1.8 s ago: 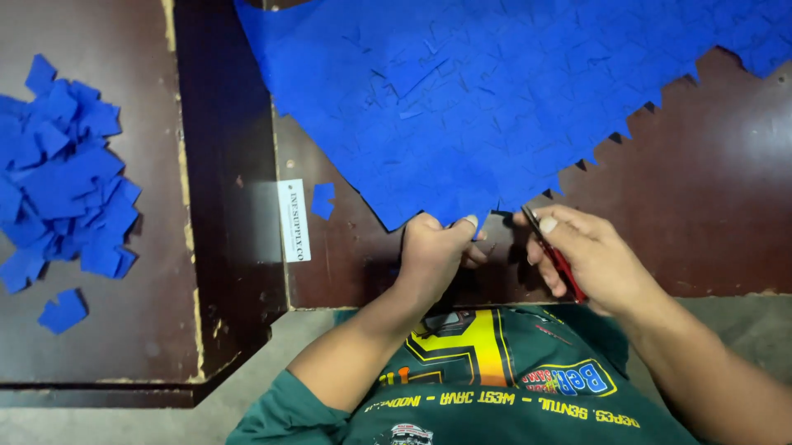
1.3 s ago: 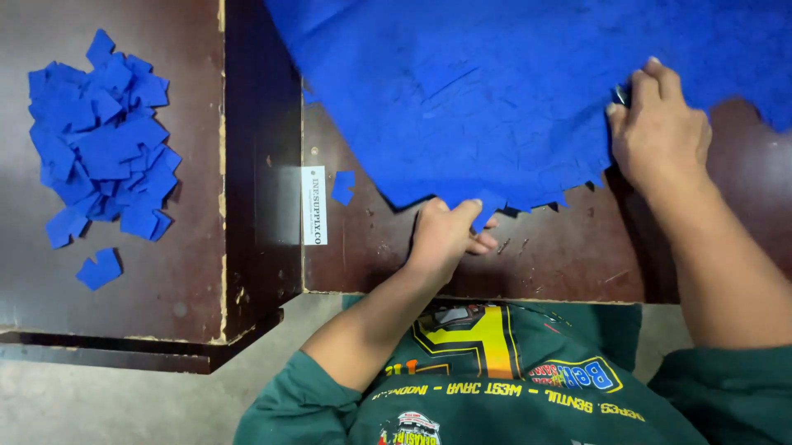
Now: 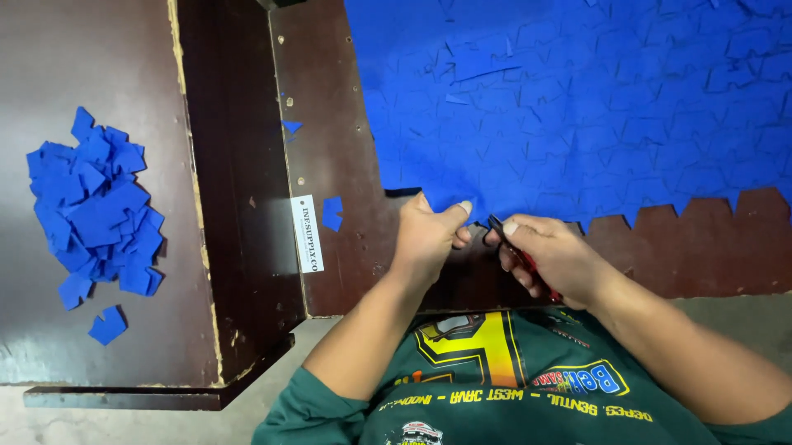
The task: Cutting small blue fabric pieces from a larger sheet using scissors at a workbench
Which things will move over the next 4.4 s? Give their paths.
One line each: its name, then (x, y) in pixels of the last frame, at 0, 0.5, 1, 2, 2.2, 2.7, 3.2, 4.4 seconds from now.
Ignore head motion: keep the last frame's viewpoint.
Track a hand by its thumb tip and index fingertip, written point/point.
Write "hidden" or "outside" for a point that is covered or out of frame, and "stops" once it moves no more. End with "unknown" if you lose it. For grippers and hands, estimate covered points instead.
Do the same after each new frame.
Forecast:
large blue fabric sheet: (575, 105) (565, 106) (553, 111) (540, 115) stops
red-handled scissors: (520, 253) (510, 252) (505, 253) (499, 254) stops
right hand: (506, 225)/(494, 246) (494, 220)/(491, 250) (488, 221)/(486, 256) (486, 223)/(479, 249) (488, 222)/(477, 242) (490, 223)/(478, 244) (488, 225)/(476, 243) (478, 220)/(476, 250)

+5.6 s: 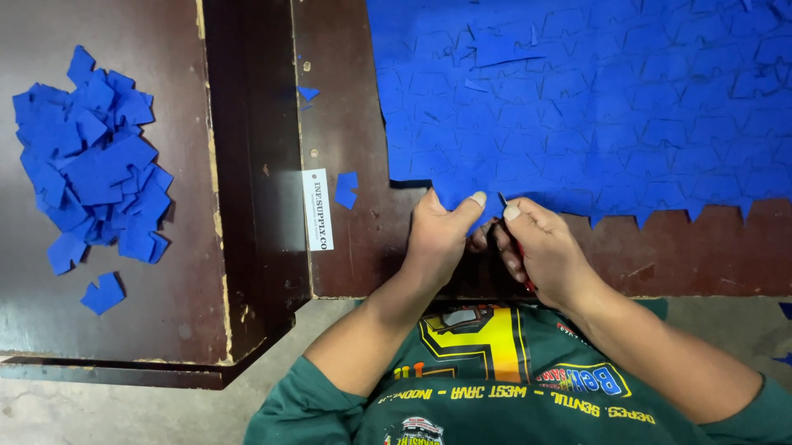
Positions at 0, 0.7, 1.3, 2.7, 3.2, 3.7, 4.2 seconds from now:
large blue fabric sheet: (584, 105) (582, 108) (613, 131) (597, 130) (584, 131) (577, 125) (574, 121)
red-handled scissors: (519, 242) (516, 251) (682, 108) (498, 211) (491, 205) (488, 201) (471, 187)
left hand: (481, 196)/(475, 204) (477, 195)/(475, 202) (466, 193)/(461, 182) (440, 162)/(443, 164) (448, 174)/(443, 171) (435, 171)/(438, 174) (435, 170)/(437, 173)
right hand: (504, 206)/(496, 237) (506, 217)/(495, 244) (688, 114)/(672, 109) (479, 187)/(469, 205) (473, 178)/(465, 201) (465, 168)/(467, 206) (467, 172)/(469, 208)

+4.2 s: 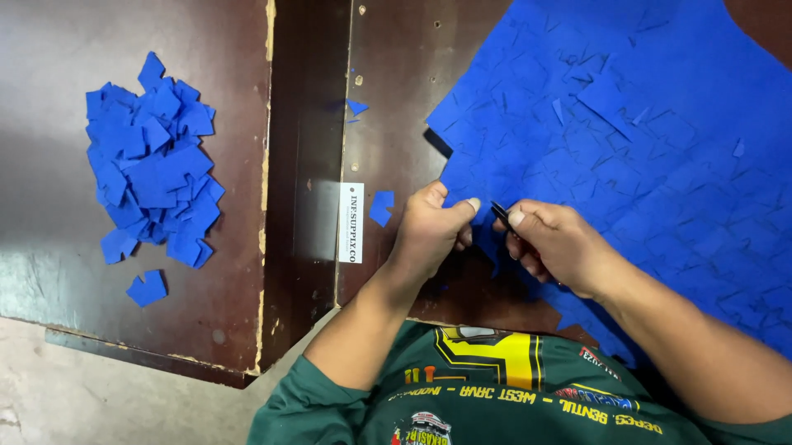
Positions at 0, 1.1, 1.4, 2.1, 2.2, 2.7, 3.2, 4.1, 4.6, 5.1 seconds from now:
large blue fabric sheet: (631, 176) (632, 176) (631, 175) (629, 175) (628, 175) (627, 175) (626, 174) (616, 168) (613, 167) (612, 157)
red-handled scissors: (511, 226) (504, 216) (503, 215) (501, 210) (500, 211) (498, 205) (494, 201) (495, 195) (486, 186) (485, 185)
left hand: (476, 202)/(477, 205) (476, 194)/(476, 209) (468, 189)/(473, 206) (469, 192)/(475, 212) (467, 195)/(472, 212) (475, 210)/(472, 227) (479, 211)/(472, 231) (471, 216)/(465, 222) (462, 199)/(472, 209) (466, 204)/(482, 205)
right hand: (509, 210)/(506, 247) (504, 210)/(503, 242) (507, 211)/(502, 238) (504, 207)/(500, 234) (504, 207)/(500, 234) (504, 206)/(497, 228) (501, 201)/(492, 222) (503, 189)/(499, 217) (491, 181)/(495, 206) (488, 181)/(499, 206)

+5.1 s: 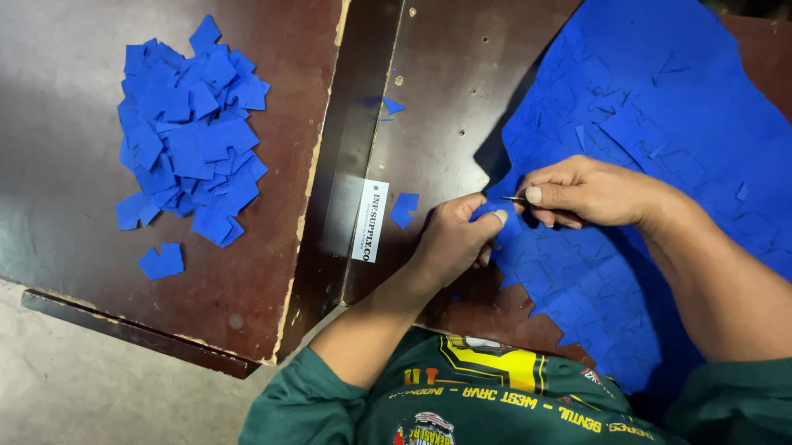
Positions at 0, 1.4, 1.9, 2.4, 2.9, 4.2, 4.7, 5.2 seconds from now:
large blue fabric sheet: (652, 188) (646, 188) (646, 189) (649, 186) (683, 223) (674, 254) stops
red-handled scissors: (520, 199) (514, 208) (510, 210) (528, 189) (562, 225) (550, 251) stops
small notched blue fabric piece: (499, 215) (494, 218) (494, 220) (502, 217) (510, 211) (528, 220) (534, 222) (538, 226)
left hand: (504, 215)/(517, 218) (504, 219)/(491, 237) (506, 221)/(491, 239) (500, 214)/(503, 227) (507, 208)/(502, 206) (525, 219)/(519, 210) (529, 222)/(524, 218) (533, 235)/(528, 225)
right hand: (525, 195)/(529, 221) (518, 204)/(543, 228) (512, 208)/(535, 229) (542, 186)/(520, 197) (569, 231)/(564, 214) (566, 251)/(546, 241) (557, 263)/(532, 254) (557, 259)/(535, 258)

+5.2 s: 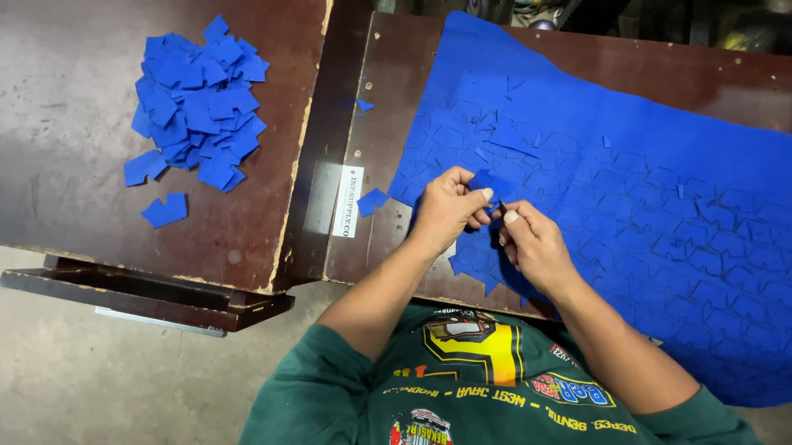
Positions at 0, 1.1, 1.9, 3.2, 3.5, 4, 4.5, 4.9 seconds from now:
red-handled scissors: (504, 214) (504, 210) (505, 210) (515, 230) (520, 233) (505, 217) (505, 212) (511, 207)
left hand: (488, 194)/(484, 189) (492, 197)/(487, 190) (494, 206)/(491, 196) (486, 191)/(486, 188) (486, 189)/(486, 189) (488, 192)/(489, 189) (489, 195)/(489, 192) (495, 203)/(493, 213)

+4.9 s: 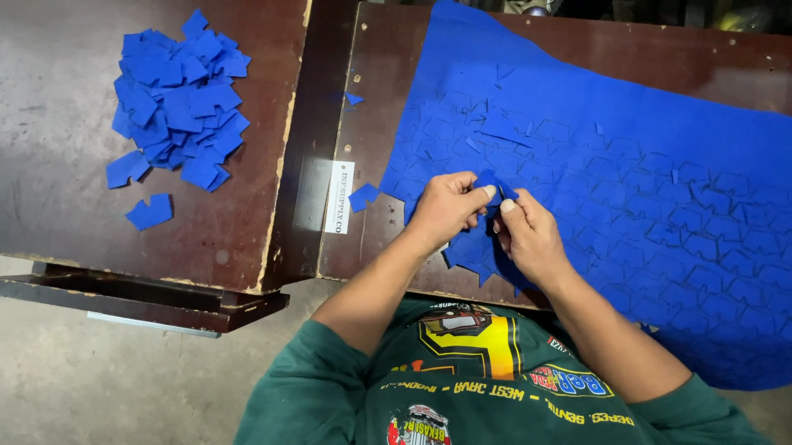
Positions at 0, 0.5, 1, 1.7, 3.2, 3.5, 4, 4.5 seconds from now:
left hand: (487, 195)/(485, 205) (489, 196)/(484, 208) (484, 192)/(482, 203) (487, 196)/(483, 200) (479, 187)/(481, 182) stops

